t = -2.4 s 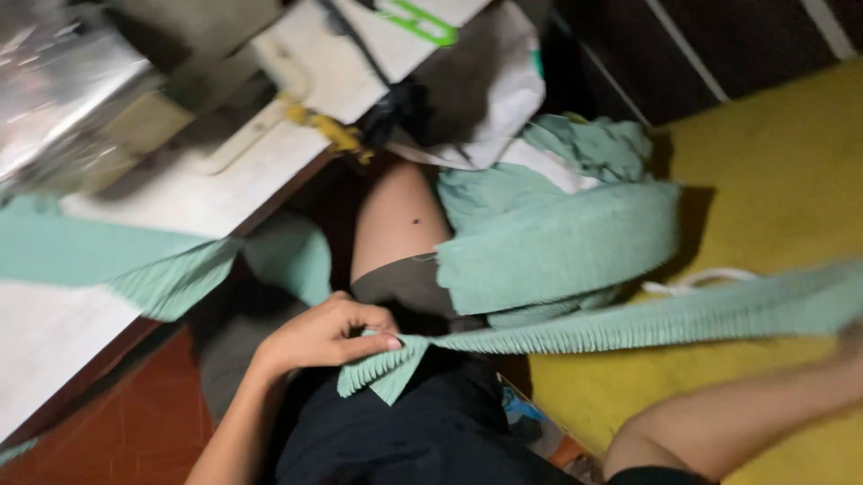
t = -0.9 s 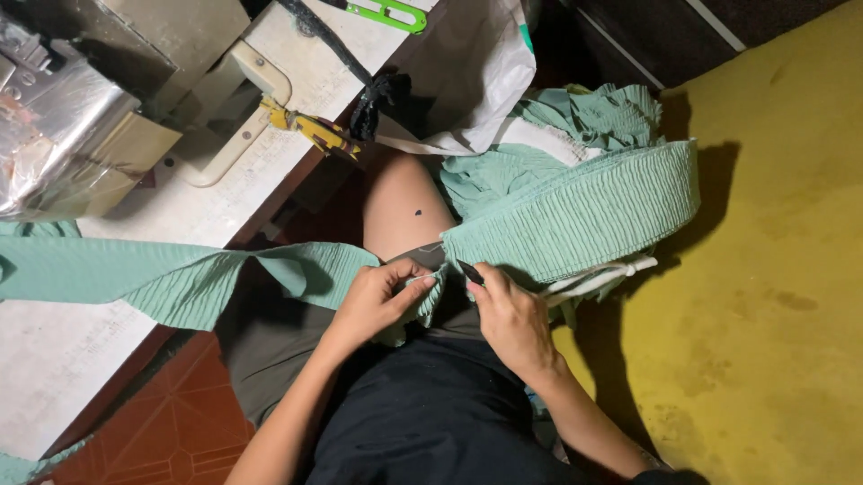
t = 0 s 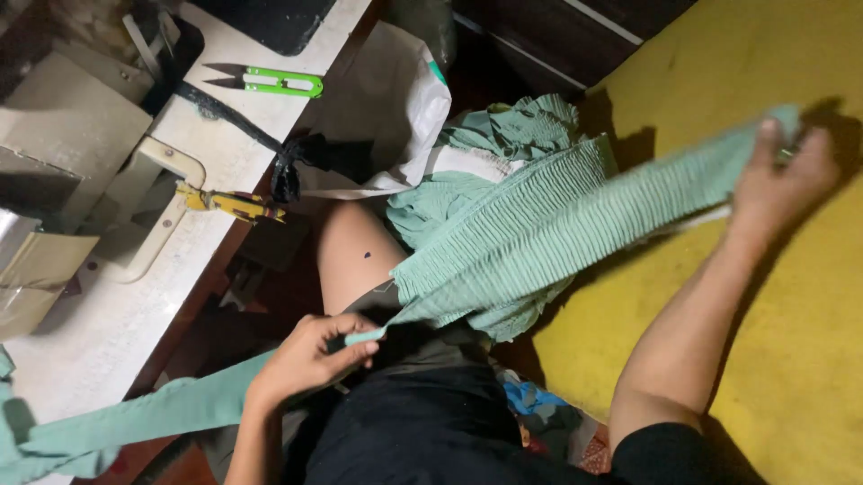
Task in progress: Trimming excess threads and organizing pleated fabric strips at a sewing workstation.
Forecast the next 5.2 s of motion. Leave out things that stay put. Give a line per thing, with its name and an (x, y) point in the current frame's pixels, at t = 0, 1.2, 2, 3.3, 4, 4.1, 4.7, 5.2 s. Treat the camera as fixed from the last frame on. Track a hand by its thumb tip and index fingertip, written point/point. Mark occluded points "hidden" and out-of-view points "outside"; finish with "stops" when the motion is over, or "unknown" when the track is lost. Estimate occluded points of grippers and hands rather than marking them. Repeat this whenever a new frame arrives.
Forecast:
green thread snips with white cord: (786, 152) hidden (413, 309) (400, 352) stops
narrow mint fabric strip: hidden hidden hidden outside (340, 251) (352, 247) (501, 383) (575, 344)
mint pleated fabric strip: (587, 226) (505, 228) (505, 228) hidden hidden hidden hidden hidden
mint pleated fabric strip: (155, 411) (243, 355) (212, 371) hidden hidden hidden hidden hidden
left hand: (377, 347)/(381, 344) (369, 309)/(369, 307) (362, 318)/(363, 313) outside/(199, 472) outside outside outside/(456, 440) (403, 408)/(410, 398)
right hand: (768, 125)/(784, 140) (535, 238)/(555, 218) (403, 326)/(409, 299) (244, 470)/(211, 445) (550, 242)/(539, 227) (553, 221)/(538, 208) outside (755, 336)/(760, 316)

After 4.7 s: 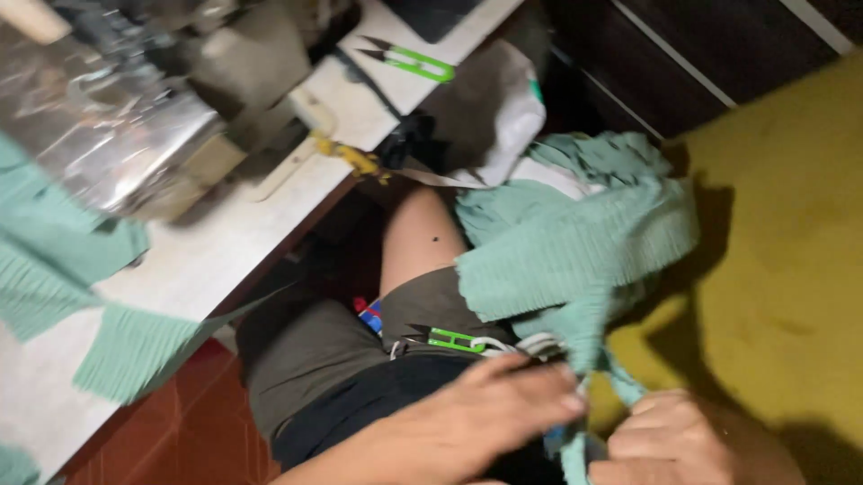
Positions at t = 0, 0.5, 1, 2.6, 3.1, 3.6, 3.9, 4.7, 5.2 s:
green thread snips: (409, 61) (409, 61) (409, 61) (409, 61) (409, 61) (409, 61) (409, 61) (405, 72) (436, 296)
narrow mint fabric strip: (600, 364) (650, 360) (540, 342) (672, 169) (557, 231) (518, 261) (348, 331) (344, 234) (362, 251)
left hand: outside/(559, 397) (491, 370)/(492, 366) (489, 320)/(469, 330) (490, 257)/(497, 298) (343, 282)/(348, 295) (277, 359)/(289, 335) (355, 363)/(318, 277) (322, 238)/(359, 236) (353, 248)/(369, 255)
right hand: outside/(596, 477) (829, 401)/(839, 383) (590, 370)/(583, 371) unknown

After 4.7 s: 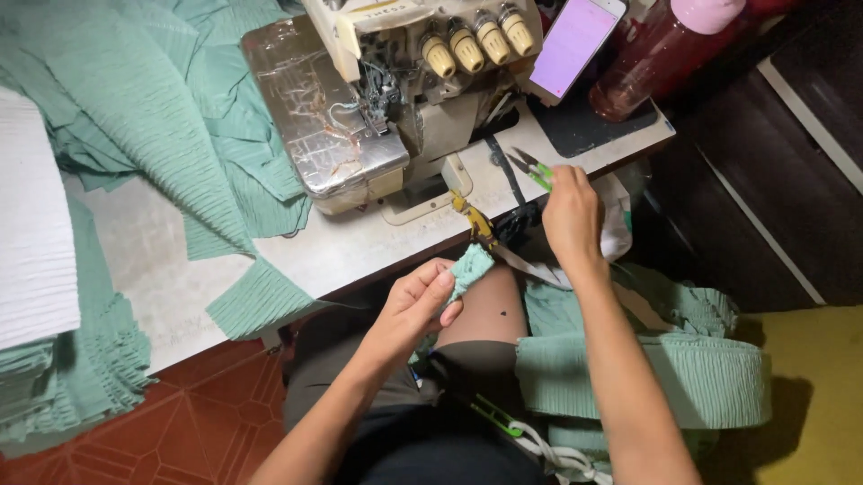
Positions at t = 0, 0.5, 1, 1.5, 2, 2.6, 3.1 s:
green thread snips: (535, 171) (511, 352) (505, 351) (502, 351) (501, 355) (506, 358) (496, 371)
narrow mint fabric strip: (465, 272) (472, 291) (472, 293) (468, 298) (464, 301) (472, 323) (469, 327)
left hand: (450, 269)/(474, 279) (468, 286)/(474, 296) (471, 292)/(469, 308) (471, 300)/(470, 312) (469, 303)/(470, 308) (472, 330)/(459, 333) (474, 331)/(461, 329)
right hand: (553, 181)/(550, 182) (521, 337)/(505, 377) (515, 332)/(499, 374) (511, 330)/(496, 372) (510, 334)/(495, 378) (517, 335)/(506, 384) (504, 347)/(493, 391)

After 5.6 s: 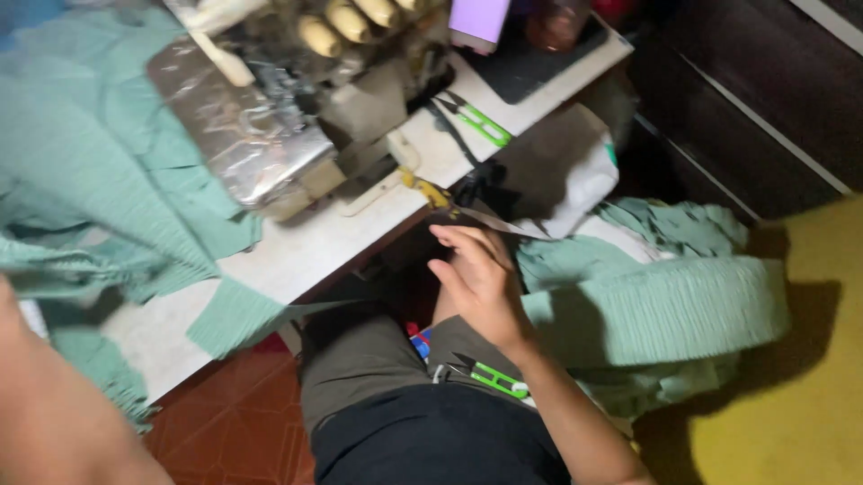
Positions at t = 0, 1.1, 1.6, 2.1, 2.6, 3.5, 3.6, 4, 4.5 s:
narrow mint fabric strip: (74, 267) (354, 326) (655, 390) hidden hidden hidden hidden hidden hidden
stack of mint pleated strips: (654, 313) (654, 313) (654, 313) (654, 313) (695, 320) (688, 317) (689, 317) (691, 327) (670, 335)
left hand: (69, 253)/outside (213, 256)/(207, 273) (561, 338)/(590, 303) (754, 269)/(693, 257) (783, 308)/(729, 266) (719, 297)/(690, 297) (713, 301)/(684, 301) (702, 294)/(698, 293) (656, 289)/(643, 279)
right hand: (429, 265)/(432, 229) (545, 373)/(532, 339) (707, 441)/(692, 434) (685, 377)/(686, 380) (829, 334)/(725, 335) (757, 322)/(726, 300) (756, 325)/(718, 300) (751, 331)/(730, 318) (737, 333)/(710, 323)

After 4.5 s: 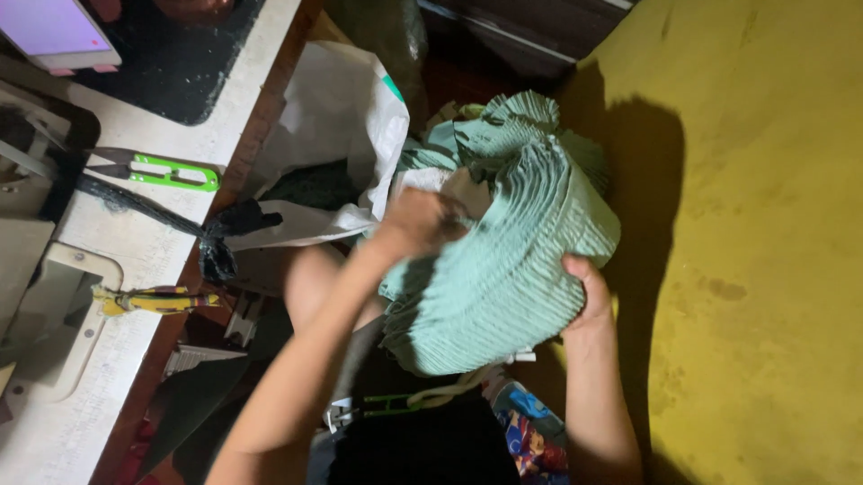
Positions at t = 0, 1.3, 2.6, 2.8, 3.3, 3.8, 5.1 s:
green thread snips with white cord: (383, 404) (383, 404) (383, 404) (383, 404) (383, 404) (350, 416) (401, 438)
narrow mint fabric strip: hidden hidden (413, 177) (399, 166) hidden hidden hidden
stack of mint pleated strips: (512, 269) (505, 255) (479, 270) stops
left hand: (476, 239)/(462, 231) (471, 240)/(462, 237) (378, 148)/(375, 169) (345, 128)/(341, 143) (277, 394)/(268, 405) (226, 356)/(219, 348) outside
right hand: (561, 246)/(539, 241) (511, 207)/(557, 201) (564, 243)/(568, 249) (545, 291)/(540, 281) (425, 400)/(425, 392) (345, 441)/(340, 430) outside

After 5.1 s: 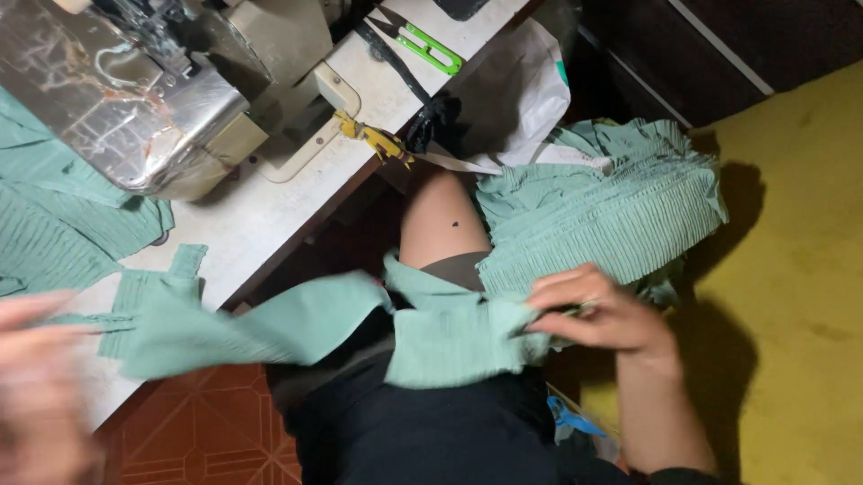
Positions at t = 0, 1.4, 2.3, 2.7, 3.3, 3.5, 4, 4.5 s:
green thread snips with white cord: (553, 310) (637, 320) (559, 347) (672, 329) (781, 178) (790, 171) (657, 248) (476, 353)
mint pleated fabric strip: (452, 337) (508, 310) (604, 252) (604, 252) (607, 245) (611, 242) (624, 233) (624, 233)
mint pleated fabric strip: (256, 334) (215, 366) (435, 320) (471, 318) (469, 314) (464, 315) (468, 313) (493, 307)
left hand: (149, 350)/(183, 332) (156, 405)/(155, 402) (327, 329)/(322, 336) (378, 337)/(361, 346) (387, 339)/(369, 348) (388, 335)/(363, 346) (399, 346)/(370, 351) (463, 356)/(426, 370)
right hand: (529, 334)/(514, 334) (633, 321)/(617, 310) (552, 339)/(543, 334) (671, 298)/(667, 295) (742, 175)/(748, 177) (762, 167)/(765, 169) (658, 209)/(655, 211) (475, 358)/(461, 315)

